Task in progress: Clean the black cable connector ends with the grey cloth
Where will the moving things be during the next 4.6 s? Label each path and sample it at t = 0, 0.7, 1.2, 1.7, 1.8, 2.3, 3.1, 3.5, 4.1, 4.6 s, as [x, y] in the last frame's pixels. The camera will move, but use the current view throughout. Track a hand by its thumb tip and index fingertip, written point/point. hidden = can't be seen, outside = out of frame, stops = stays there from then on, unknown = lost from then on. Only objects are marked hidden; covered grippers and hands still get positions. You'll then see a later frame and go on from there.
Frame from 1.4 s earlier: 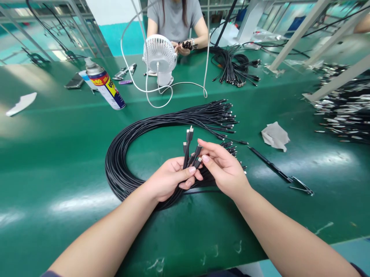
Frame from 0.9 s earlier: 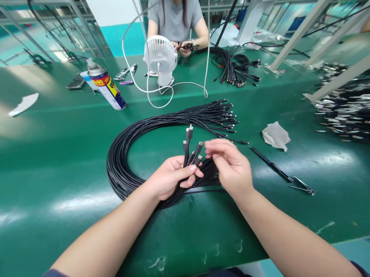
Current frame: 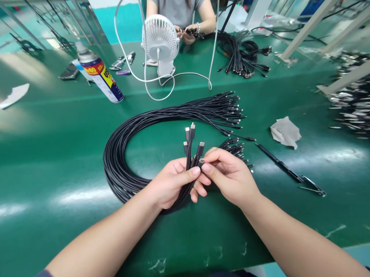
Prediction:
handful of black USB cables: [192, 152] [191, 151] [191, 149] [193, 150] [194, 150] [193, 151] [197, 153] [197, 153] [199, 157] [196, 156]
grey cloth: [286, 132] [286, 132] [286, 132] [273, 135] [270, 136] [205, 169] [210, 174] [217, 165] [212, 182] [223, 161]
left hand: [205, 169]/[204, 172] [207, 167]/[204, 172] [201, 162]/[202, 169] [207, 168]/[204, 173] [207, 168]/[205, 172] [209, 168]/[203, 177] [212, 171]/[203, 176] [207, 170]/[204, 179] [213, 176]/[203, 184] [209, 172]/[203, 176]
right hand: [201, 166]/[205, 167] [199, 164]/[206, 169] [207, 154]/[204, 154] unknown

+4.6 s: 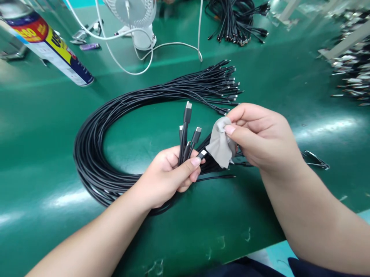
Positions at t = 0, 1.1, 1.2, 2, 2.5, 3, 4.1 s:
grey cloth: [221, 142] [209, 151] [213, 146] [200, 164] [206, 167] [208, 165] [212, 161]
left hand: [205, 158]/[198, 164] [205, 160]/[199, 167] [205, 160]/[200, 168] [212, 165]/[201, 169] [216, 165]/[206, 172] [212, 166]/[204, 172] [215, 167]/[201, 175]
right hand: [218, 130]/[226, 132] [208, 143]/[213, 147] [217, 131]/[219, 141] [198, 152]/[215, 167] [206, 161]/[221, 172] [205, 160]/[215, 176] [214, 158]/[230, 170]

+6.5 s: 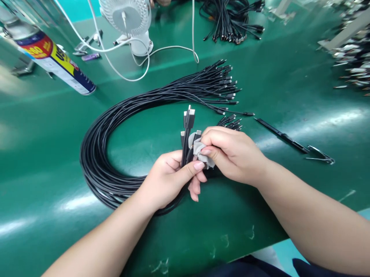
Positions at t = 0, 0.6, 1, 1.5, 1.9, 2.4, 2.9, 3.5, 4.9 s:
handful of black USB cables: [187, 142] [183, 142] [184, 142] [185, 143] [181, 141] [171, 136] [172, 136] [167, 136] [169, 136]
grey cloth: [201, 151] [216, 133] [205, 151] [199, 152] [212, 135] [212, 164] [213, 160] [209, 164] [205, 173]
left hand: [210, 163]/[203, 173] [199, 157]/[203, 162] [200, 158]/[199, 169] [203, 157]/[197, 171] [199, 153]/[202, 159] [191, 144]/[194, 151] [194, 145]/[196, 148] [187, 140]/[189, 143] [189, 141]/[194, 144]
right hand: [201, 148]/[208, 159] [220, 121]/[220, 137] [203, 145]/[204, 155] [198, 151]/[204, 159] [217, 134]/[231, 147] [202, 162]/[200, 169] [203, 156]/[205, 165] [209, 145]/[205, 157] [193, 166]/[198, 174]

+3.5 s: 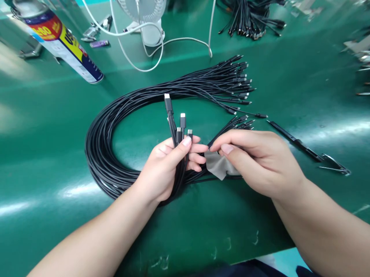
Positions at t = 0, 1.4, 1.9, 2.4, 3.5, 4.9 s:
grey cloth: [220, 165] [215, 174] [216, 174] [218, 173] [219, 172] [225, 171]
right hand: [222, 145]/[216, 157] [203, 165]/[208, 174] [202, 167]/[207, 176] [200, 170]/[204, 178] [201, 174]/[208, 180] [199, 173]/[211, 184]

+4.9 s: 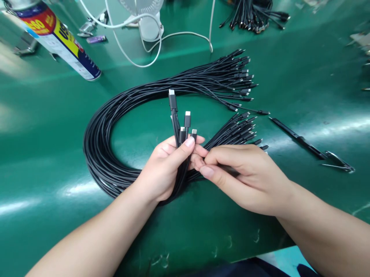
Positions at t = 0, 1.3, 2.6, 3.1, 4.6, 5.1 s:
handful of black USB cables: [180, 130] [173, 128] [158, 134] [179, 130] [192, 137] [196, 139]
grey cloth: [227, 169] [218, 172] [213, 185] [228, 166] [221, 141] [220, 164]
left hand: [203, 138]/[205, 140] [188, 132]/[196, 134] [189, 147]/[196, 143] [205, 143]/[206, 145] [216, 151]/[213, 162] [218, 154]/[204, 173]
right hand: [199, 172]/[212, 183] [197, 166]/[198, 166] [201, 147]/[204, 151] [239, 107]/[228, 130] [229, 127]/[229, 142] [210, 158]/[216, 154]

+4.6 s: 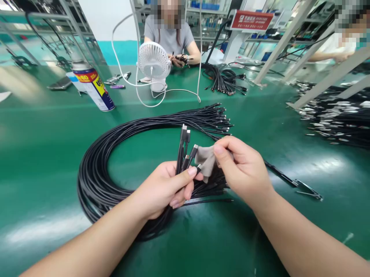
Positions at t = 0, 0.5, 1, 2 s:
handful of black USB cables: [184, 156] [188, 158] [190, 158] [192, 159]
grey cloth: [207, 161] [207, 180] stops
left hand: [203, 167]/[202, 180] [205, 170]/[194, 189] [206, 173]/[197, 186] [210, 176]/[200, 188]
right hand: [212, 150]/[213, 162] [199, 174]/[204, 172] [200, 177]/[204, 171] [202, 179]/[203, 174]

